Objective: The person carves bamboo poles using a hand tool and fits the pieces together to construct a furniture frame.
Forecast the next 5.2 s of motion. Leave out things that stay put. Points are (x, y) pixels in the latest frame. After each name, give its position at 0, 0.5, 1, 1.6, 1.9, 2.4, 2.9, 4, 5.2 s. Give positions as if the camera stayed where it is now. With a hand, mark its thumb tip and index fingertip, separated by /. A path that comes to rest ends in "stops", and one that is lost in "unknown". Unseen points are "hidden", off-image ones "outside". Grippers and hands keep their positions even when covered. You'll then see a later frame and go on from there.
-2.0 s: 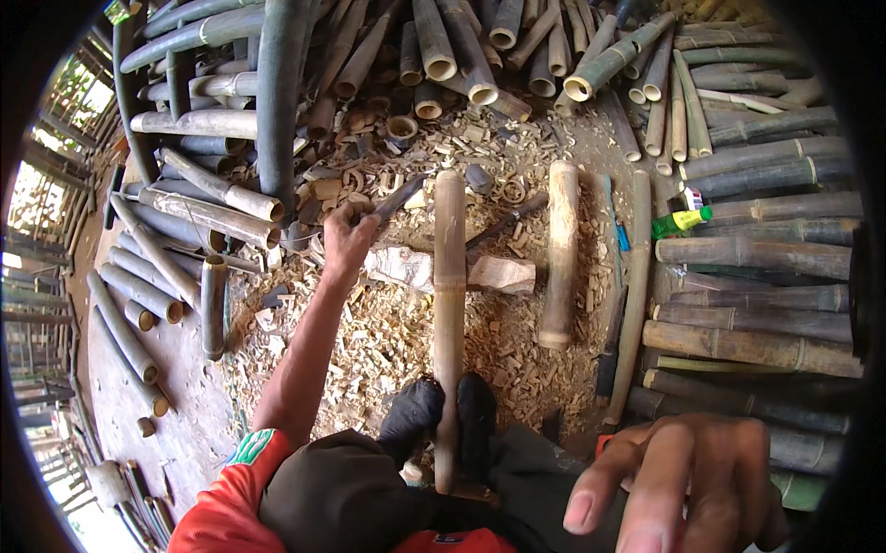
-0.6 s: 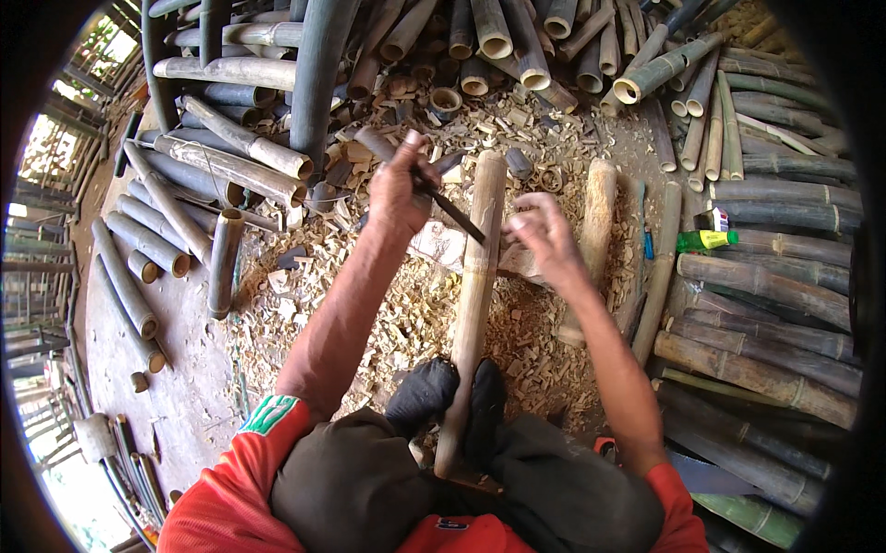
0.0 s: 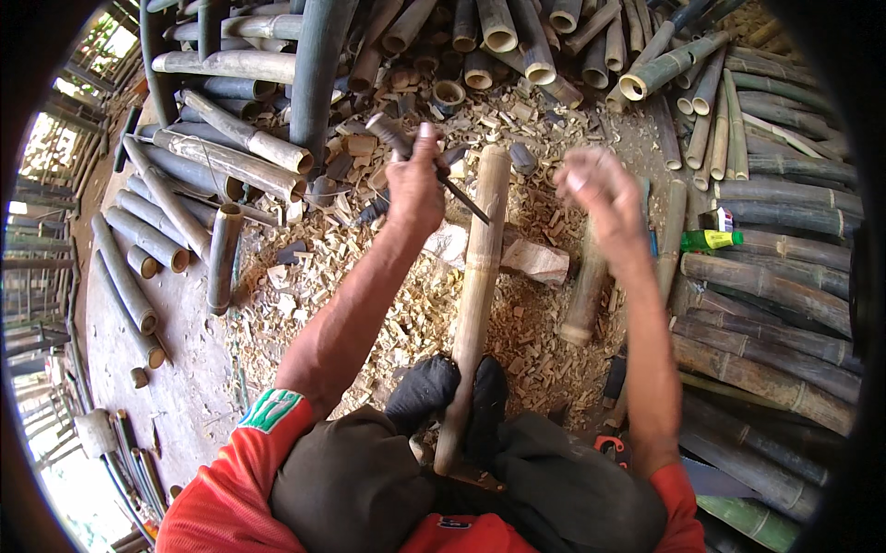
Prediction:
long narrow chisel: (428, 166) (489, 149) (419, 193) (368, 243) (353, 269) stops
long pale bamboo strip: hidden hidden hidden (488, 221) (496, 224) (504, 241) (513, 282) (527, 237) (590, 295)
left hand: (424, 125)/(434, 137) (533, 146)/(522, 152) (398, 149)/(400, 166) (385, 237)/(370, 227) (493, 216)/(477, 214) (520, 217)/(500, 214) (497, 322)/(486, 313) (514, 270)/(506, 263) (574, 293)/(545, 350)
right hand: (574, 171)/(564, 156) (425, 67)/(446, 95) (489, 159)/(508, 180) (492, 165)/(496, 165) (492, 163)/(490, 162) (523, 154)/(512, 181) (559, 171)/(533, 189) (512, 236)/(512, 243) (630, 223)/(609, 232)

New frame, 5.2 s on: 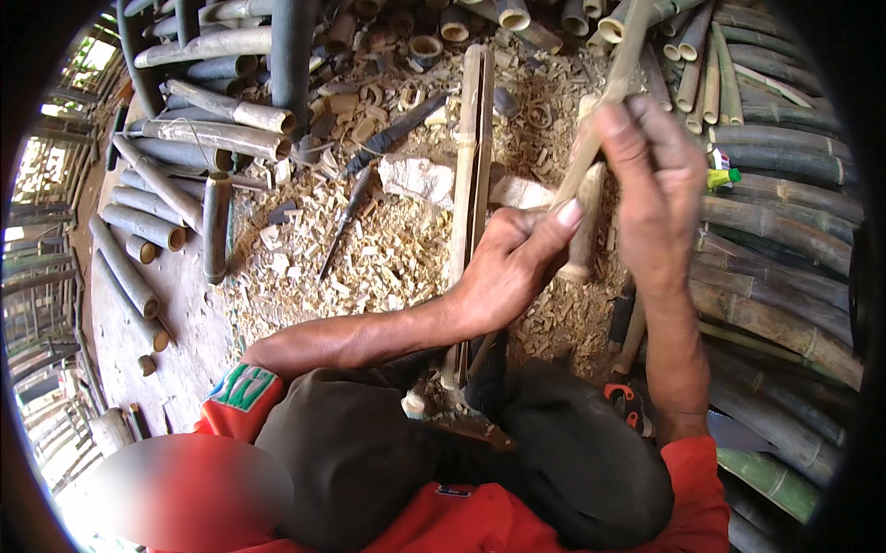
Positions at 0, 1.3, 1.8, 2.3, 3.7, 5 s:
pale slotted bamboo pole: (469, 210) (469, 210) (469, 210) (469, 210) (469, 210) (468, 252)
curved knife with wooden handle: hidden hidden (563, 370) (563, 370) (563, 370) (510, 280)
long pale bamboo strip: (570, 191) (204, 102) stops
thin bamboo sliver: hidden (472, 309) (467, 316) (504, 323) hidden hidden
left hand: (560, 204)/(538, 270) (293, 149)/(293, 144) (426, 230)/(421, 229) (491, 266)/(504, 249) (453, 256)/(434, 246) (478, 300)/(464, 265)
right hand: (601, 115)/(584, 133) (480, 312)/(499, 315) (465, 331)/(480, 325) (509, 339)/(519, 340) (600, 289)/(603, 297) (499, 300)/(508, 295)

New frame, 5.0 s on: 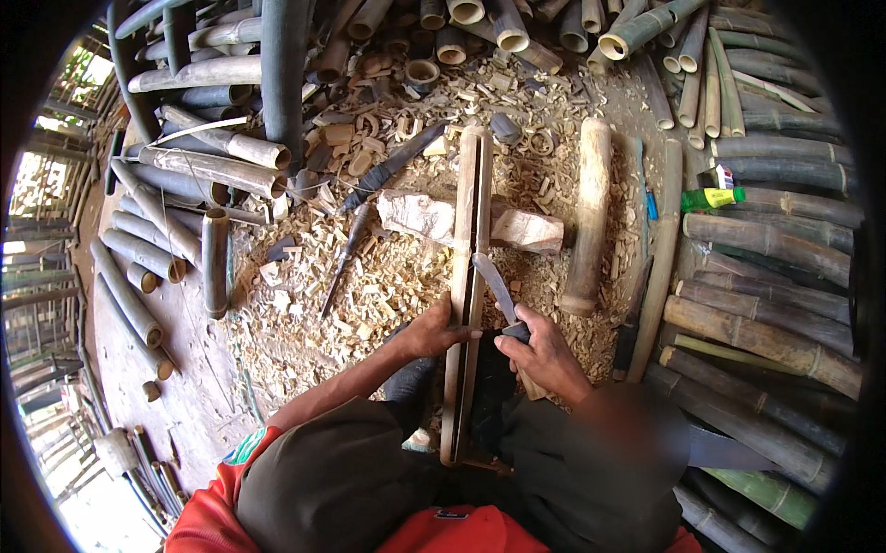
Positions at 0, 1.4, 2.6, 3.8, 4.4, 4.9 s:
curved knife with wooden handle: (511, 321) (518, 300) (523, 316) (537, 245) (517, 310) (525, 194)
left hand: (479, 333)/(464, 297) (480, 338)/(456, 306) (481, 331)/(462, 304) (478, 326)/(456, 299) (480, 315)/(458, 289) (480, 316)/(456, 291)
right hand: (500, 338)/(509, 332) (502, 298)/(501, 287) (516, 311)/(504, 294) (537, 236)/(523, 221) (518, 301)/(500, 286) (522, 187)/(508, 182)

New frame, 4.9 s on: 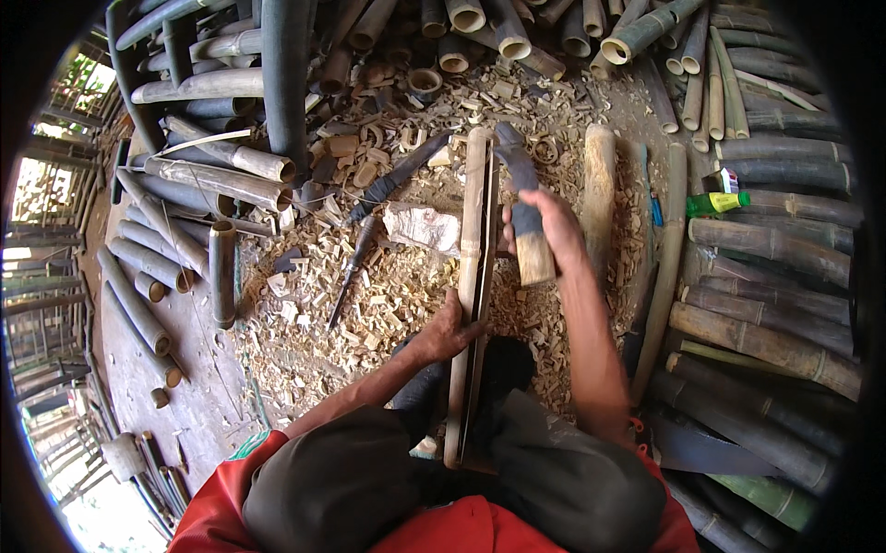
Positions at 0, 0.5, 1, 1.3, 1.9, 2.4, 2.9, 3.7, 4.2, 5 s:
curved knife with wooden handle: (525, 203) (516, 316) (494, 313) (492, 303) (502, 242) (511, 192) (509, 312) (509, 301) (507, 294) (512, 198)
left hand: (484, 325)/(460, 300) (488, 324)/(453, 299) (486, 321)/(455, 302) (487, 312)/(457, 298) (486, 313)/(454, 293) (492, 318)/(459, 299) (492, 315)/(453, 298) (489, 305)/(451, 290) (488, 306)/(453, 293) (485, 314)/(456, 289)
right hand: (522, 196)/(508, 190) (504, 325)/(510, 291) (488, 324)/(500, 279) (481, 310)/(498, 271) (490, 248)/(502, 226) (505, 187)/(518, 167) (503, 299)/(499, 298) (503, 289)/(497, 284) (507, 278)/(499, 273) (512, 191)/(506, 186)

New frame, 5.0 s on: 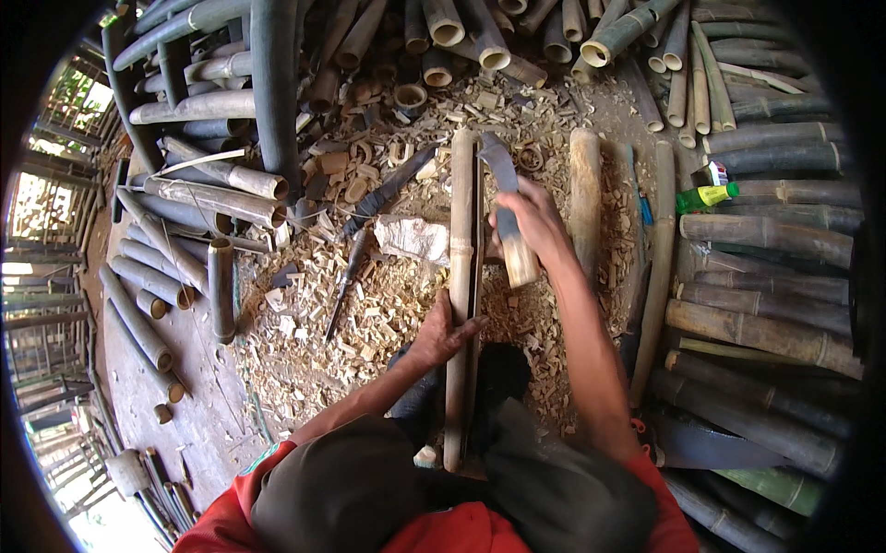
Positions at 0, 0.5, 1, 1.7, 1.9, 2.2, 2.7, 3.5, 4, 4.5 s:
pale slotted bamboo pole: (464, 294) (470, 298) (589, 152) (476, 243) (472, 249) (470, 239) stops
curved knife with wooden handle: (507, 207) (511, 227) (661, 320) (568, 357) (537, 362) (515, 373) (507, 383) (506, 368) (504, 375) (505, 380)
left hand: (484, 322)/(456, 298) (486, 320)/(455, 290) (558, 182)/(569, 144) (447, 276)/(460, 245) (486, 340)/(442, 307) (478, 347)/(460, 332) stops
right hand: (506, 200)/(501, 196) (507, 224)/(507, 215) (670, 305)/(668, 298) (562, 347)/(556, 333) (531, 359)/(526, 347) (509, 371)/(505, 365) (501, 382)/(495, 374) (497, 362)/(490, 352) (496, 363)/(489, 351) (496, 371)/(488, 360)

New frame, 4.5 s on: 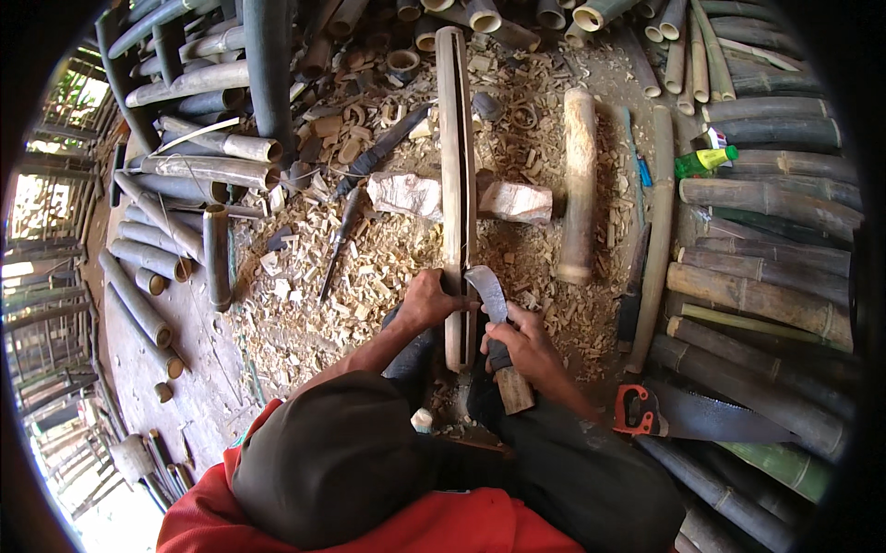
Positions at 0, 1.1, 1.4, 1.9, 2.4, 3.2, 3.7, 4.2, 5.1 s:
curved knife with wooden handle: (498, 336) (507, 191) (504, 100) (506, 87) (500, 320) (483, 297) (486, 251) (478, 139) (501, 317)
left hand: (472, 306)/(450, 294) (472, 311)/(448, 293) (475, 314)/(449, 296) (473, 312)/(452, 292) (479, 296)/(450, 282) (476, 289)/(445, 274) (482, 315)/(446, 293) stops
right hand: (488, 325)/(481, 316) (495, 170)/(488, 167) (496, 82)/(491, 86) (482, 69)/(480, 71) (488, 332)/(496, 292) (469, 309)/(483, 271) (473, 257)/(488, 232) (454, 123)/(468, 120) (485, 325)/(496, 317)

